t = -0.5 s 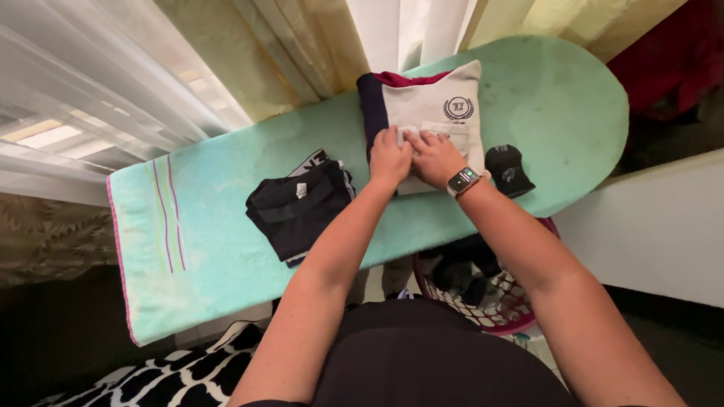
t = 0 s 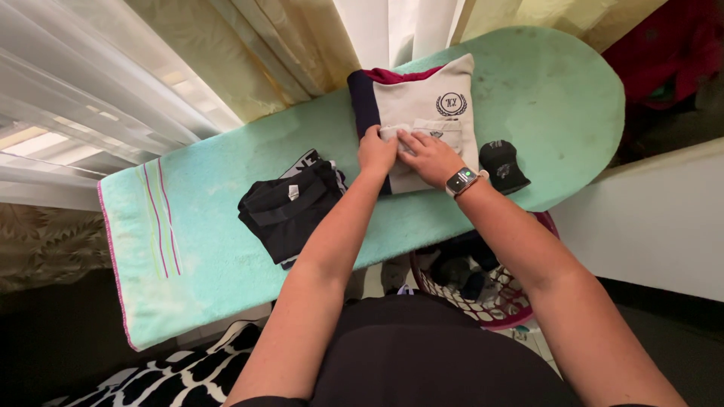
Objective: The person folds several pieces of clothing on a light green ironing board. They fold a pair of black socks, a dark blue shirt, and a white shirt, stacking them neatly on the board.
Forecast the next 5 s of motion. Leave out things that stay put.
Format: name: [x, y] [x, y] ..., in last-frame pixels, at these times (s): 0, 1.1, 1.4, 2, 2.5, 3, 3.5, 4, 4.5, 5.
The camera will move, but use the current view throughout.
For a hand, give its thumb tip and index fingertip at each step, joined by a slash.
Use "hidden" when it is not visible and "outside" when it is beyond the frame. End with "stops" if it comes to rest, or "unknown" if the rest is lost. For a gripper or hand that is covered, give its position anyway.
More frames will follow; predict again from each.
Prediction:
white folded socks with dark logo: [441, 133] [426, 130] [359, 136] [215, 209] [214, 229] stops
plain white folded socks: [393, 135] [388, 153] [362, 157] [237, 220] [233, 240] stops
stack of folded black garments: [290, 209] [290, 209] [290, 209] [290, 209] [293, 215] [293, 209] [376, 126] [420, 124] [421, 128] [411, 122]
black folded socks: [502, 166] [502, 166] [502, 166] [502, 166] [502, 166] [502, 166] [502, 166] [502, 166] [502, 166] [507, 138]
left hand: [394, 138]/[379, 128] [382, 136]/[373, 138] [339, 108]/[360, 124] [213, 209]/[216, 211] [273, 229]/[259, 230] [278, 209]/[282, 211] [347, 138]/[337, 122] [391, 130]/[366, 109] [377, 135]/[348, 119] [392, 129]/[390, 96]
right hand: [405, 156]/[398, 152] [435, 142]/[429, 119] [364, 148]/[359, 125] [321, 192]/[354, 167] [307, 205]/[350, 199] [299, 207]/[319, 197] [408, 114]/[414, 110] [450, 114]/[465, 111] [487, 108]/[489, 103] [505, 130]/[543, 113]

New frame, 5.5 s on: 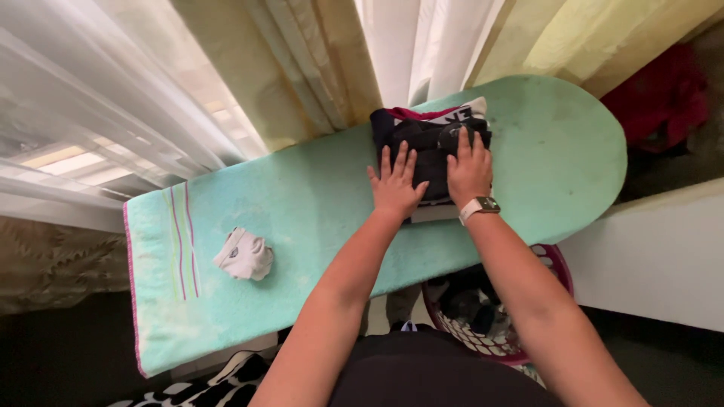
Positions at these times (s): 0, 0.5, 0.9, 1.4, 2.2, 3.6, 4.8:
white folded socks with dark logo: [240, 253] [240, 253] [238, 253] [211, 270] [359, 185] [409, 173] hidden
plain white folded socks: [260, 266] [260, 266] [260, 266] [251, 263] [433, 172] [448, 157] hidden
left hand: [427, 185]/[415, 152] [347, 225]/[342, 200] [270, 268]/[242, 253] [217, 276]/[207, 270] [360, 204]/[351, 184] [411, 221]/[407, 196] [422, 343]/[419, 327]
right hand: [451, 155]/[464, 127] [362, 201]/[361, 175] [297, 252]/[294, 236] [269, 267]/[263, 246] [451, 187]/[454, 179] [479, 225]/[487, 224] outside/[575, 402]

